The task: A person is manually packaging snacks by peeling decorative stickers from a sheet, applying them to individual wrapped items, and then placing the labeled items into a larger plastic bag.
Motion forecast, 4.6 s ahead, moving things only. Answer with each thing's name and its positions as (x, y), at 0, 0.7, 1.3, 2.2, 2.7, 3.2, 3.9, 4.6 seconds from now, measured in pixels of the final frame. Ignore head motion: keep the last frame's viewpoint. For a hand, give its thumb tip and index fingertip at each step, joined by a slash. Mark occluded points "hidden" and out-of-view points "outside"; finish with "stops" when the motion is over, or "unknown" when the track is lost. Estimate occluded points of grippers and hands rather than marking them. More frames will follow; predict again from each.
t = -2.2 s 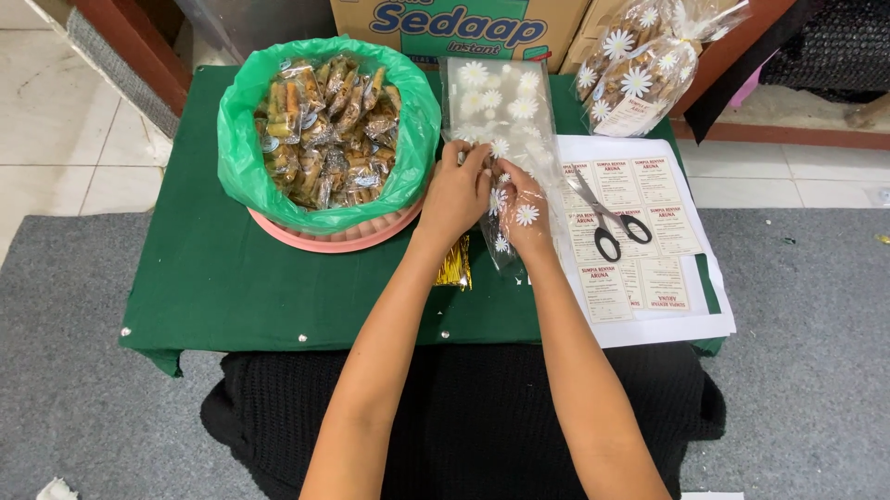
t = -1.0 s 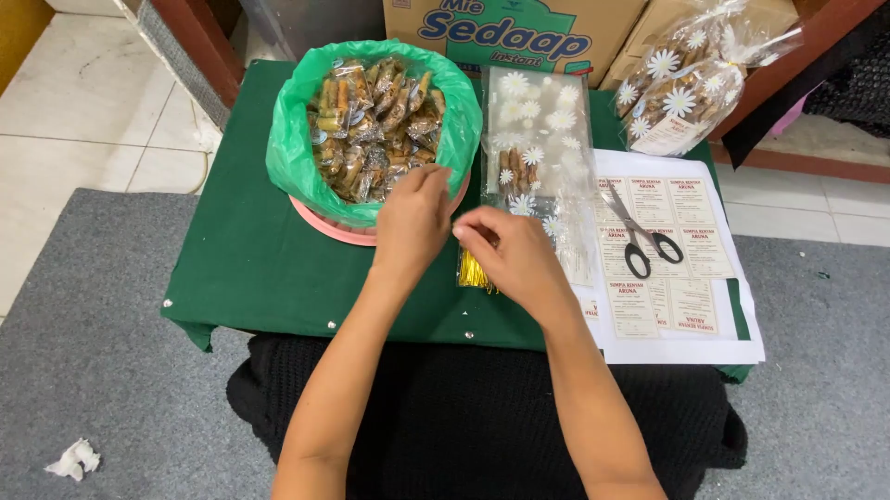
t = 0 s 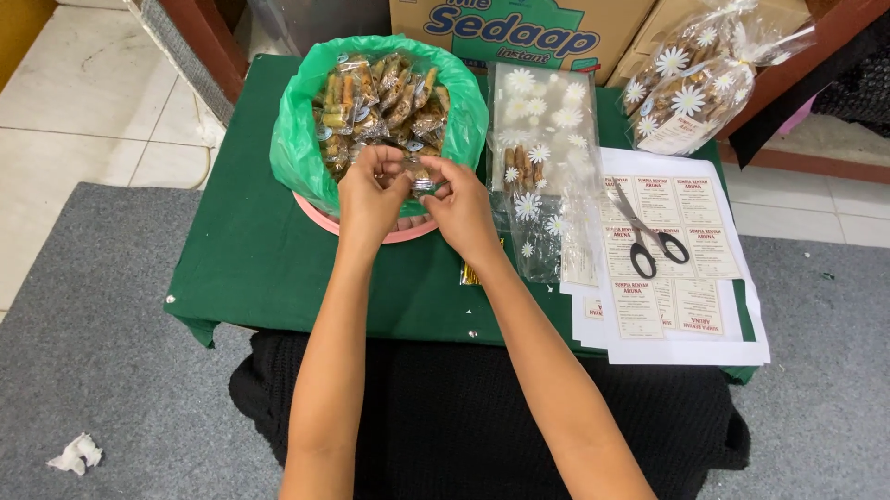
clear daisy-print plastic bag: (534, 208) (534, 208) (534, 208) (559, 215) stops
wrapped snack packet with round sticker: (414, 175) (478, 215) (579, 301) (563, 248) (561, 194) (563, 188) (551, 190) (549, 183)
left hand: (404, 180)/(398, 162) (464, 216)/(465, 200) (529, 266)/(528, 242) (550, 170)/(545, 170) (553, 167)/(546, 171) (554, 168)/(548, 175) (551, 165)/(546, 172) (548, 166)/(546, 167)
right hand: (423, 199)/(423, 161) (511, 221)/(519, 205) (604, 328)/(592, 313) (546, 283)/(548, 253) (548, 240)/(552, 209) (555, 233)/(566, 202) (547, 209)/(555, 194) (540, 211)/(560, 176)

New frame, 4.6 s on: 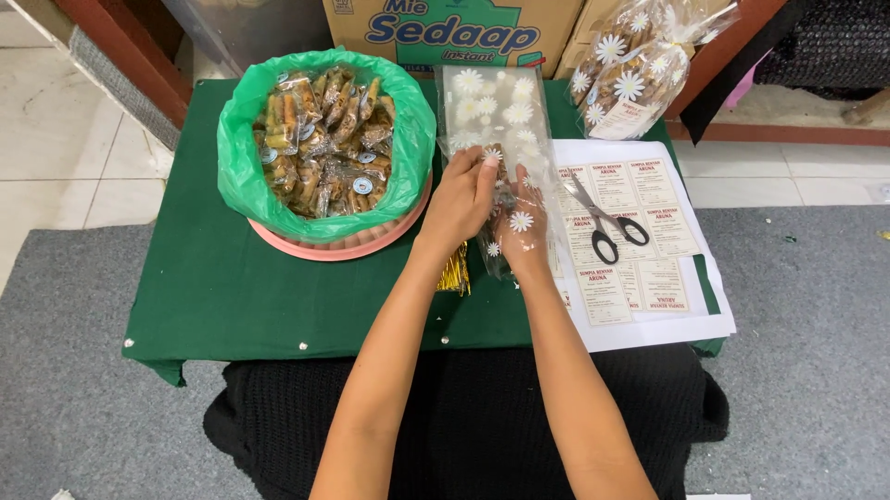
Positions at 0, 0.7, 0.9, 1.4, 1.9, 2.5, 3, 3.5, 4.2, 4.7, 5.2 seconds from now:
wrapped snack packet with round sticker: hidden hidden hidden (359, 189) (359, 189) (359, 189) (317, 165) (395, 150) (496, 236) (538, 277) (545, 286)
left hand: (494, 162)/(496, 162) (474, 151)/(473, 132) (467, 151)/(469, 133) (453, 157)/(458, 134) (447, 195)/(453, 156) (319, 181)/(313, 155) (296, 168)/(288, 148) (368, 188)/(366, 170) (493, 261)/(476, 227) (542, 304)/(531, 266) (521, 292)/(540, 283)
right hand: (500, 206)/(514, 170) (504, 206)/(506, 167) (502, 210)/(517, 167) (504, 229)/(526, 196) (493, 282)/(490, 284) (357, 187)/(343, 167) (330, 173)/(309, 152) (399, 158)/(422, 112) (508, 272)/(527, 245) (542, 294)/(554, 282) (567, 310)/(581, 311)

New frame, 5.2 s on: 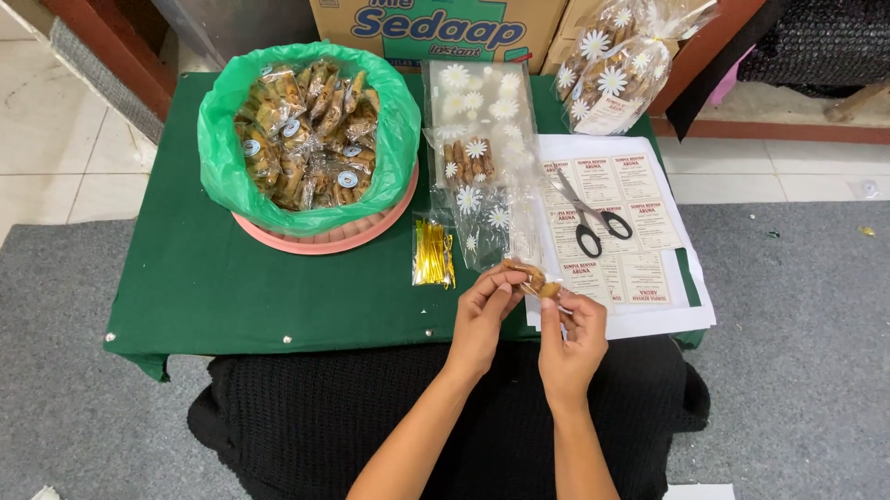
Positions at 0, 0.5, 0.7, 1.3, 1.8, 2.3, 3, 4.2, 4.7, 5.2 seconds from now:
wrapped snack packet with round sticker: (531, 281) (527, 280) (523, 277) (511, 252) (517, 211) (502, 177) (499, 162) (491, 157) stops
left hand: (507, 285)/(525, 277) (511, 302)/(527, 283) (498, 299)/(510, 274) (500, 275)/(499, 239) (507, 276)/(501, 240) (502, 280)/(503, 245) (454, 161)/(450, 143) (454, 169)/(452, 140) (354, 186)/(341, 158) (346, 193)/(327, 157)
right hand: (551, 303)/(565, 304) (554, 310)/(544, 288) (546, 306)/(536, 290) (506, 285)/(509, 254) (484, 260)/(510, 225) (492, 233)/(517, 195) (490, 210)/(500, 177) (489, 255)/(497, 238) (388, 219)/(385, 218) (323, 154)/(310, 140)

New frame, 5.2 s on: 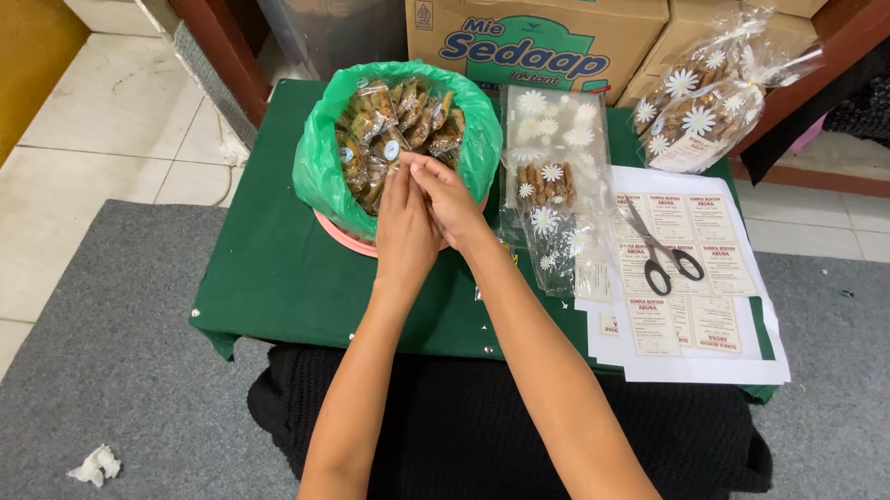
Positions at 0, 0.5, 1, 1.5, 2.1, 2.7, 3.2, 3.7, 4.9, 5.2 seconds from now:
clear daisy-print plastic bag: (551, 222) (551, 222) (551, 222) (551, 222) (565, 222) (563, 219) (563, 219) (574, 224) (572, 229) (570, 231)
wrapped snack packet with round sticker: (410, 174) (471, 200) (550, 266) (611, 300) (604, 277) (600, 233) (588, 211) (590, 208) (584, 196) (580, 200)
left hand: (428, 206)/(416, 170) (440, 212)/(427, 173) (540, 255)/(536, 231) (569, 279)/(566, 269) (588, 284)/(603, 260) (608, 296)/(600, 260) (607, 295)/(599, 262) (584, 192)/(592, 206) (593, 135)/(579, 172) (596, 135)/(583, 172)
right hand: (413, 167)/(402, 153) (503, 221)/(497, 201) (577, 297)/(576, 272) (631, 319)/(637, 341) (609, 313)/(603, 289) (543, 287)/(580, 246) (543, 270)/(562, 235) (562, 255)/(580, 226) (559, 228)/(578, 211) (558, 215)/(578, 207)

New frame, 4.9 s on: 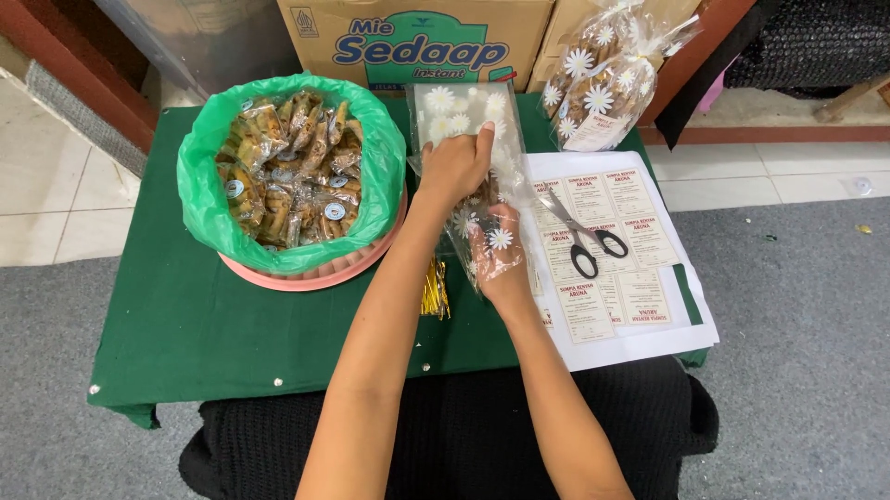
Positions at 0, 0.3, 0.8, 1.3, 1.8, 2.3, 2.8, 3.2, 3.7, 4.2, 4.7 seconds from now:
clear daisy-print plastic bag: (491, 225) (490, 227) (488, 227) (477, 232) (465, 224) stops
wrapped snack packet with round sticker: hidden hidden hidden hidden hidden (307, 173) (364, 202) (423, 237) (469, 270) (480, 278) (520, 302)
left hand: (488, 129)/(486, 166) (489, 128)/(490, 165) (493, 135)/(492, 166) (491, 157)/(494, 153) (327, 202)/(324, 172) (324, 211)/(311, 175) (342, 210)/(346, 168) (406, 236)/(408, 225) (450, 270)/(455, 259) (456, 276)/(460, 253) (490, 315)/(489, 275)
right hand: (473, 228)/(490, 207) (469, 215)/(492, 201) (473, 227)/(491, 208) (468, 296)/(470, 286) (355, 217)/(344, 198) (307, 175)/(303, 164) (397, 227)/(399, 218) (459, 235)/(461, 234) (505, 259)/(499, 254) (521, 289)/(540, 258) (541, 324)/(554, 313)

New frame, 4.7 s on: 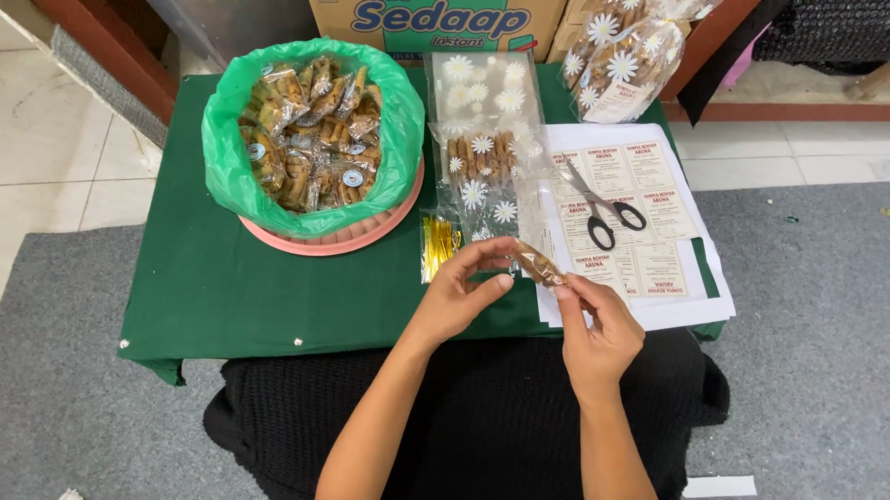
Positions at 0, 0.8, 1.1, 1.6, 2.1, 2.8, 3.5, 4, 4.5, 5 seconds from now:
clear daisy-print plastic bag: (488, 196) (492, 193) (495, 193) (492, 188) (492, 189) (494, 190) (495, 193) (496, 193) (507, 204) (507, 205)
wrapped snack packet with round sticker: (540, 265) (529, 275) (533, 251) (524, 186) (524, 184) (527, 180) (522, 158) (521, 151) (523, 161) hidden
left hand: (510, 277)/(509, 240) (517, 268)/(517, 254) (538, 261)/(540, 231) (550, 260)/(548, 227) (550, 256)/(547, 229) (552, 256)/(548, 231) (556, 259)/(549, 237) (554, 259)/(548, 244) (517, 133)/(520, 127) (522, 128)/(517, 121)
right hand: (560, 288)/(574, 277) (539, 320)/(536, 292) (511, 285)/(517, 254) (492, 239)/(508, 205) (514, 246)/(528, 218) (532, 261)/(549, 234) (526, 262)/(546, 235) (485, 215)/(513, 186) (489, 206)/(519, 178) (494, 208)/(517, 190)

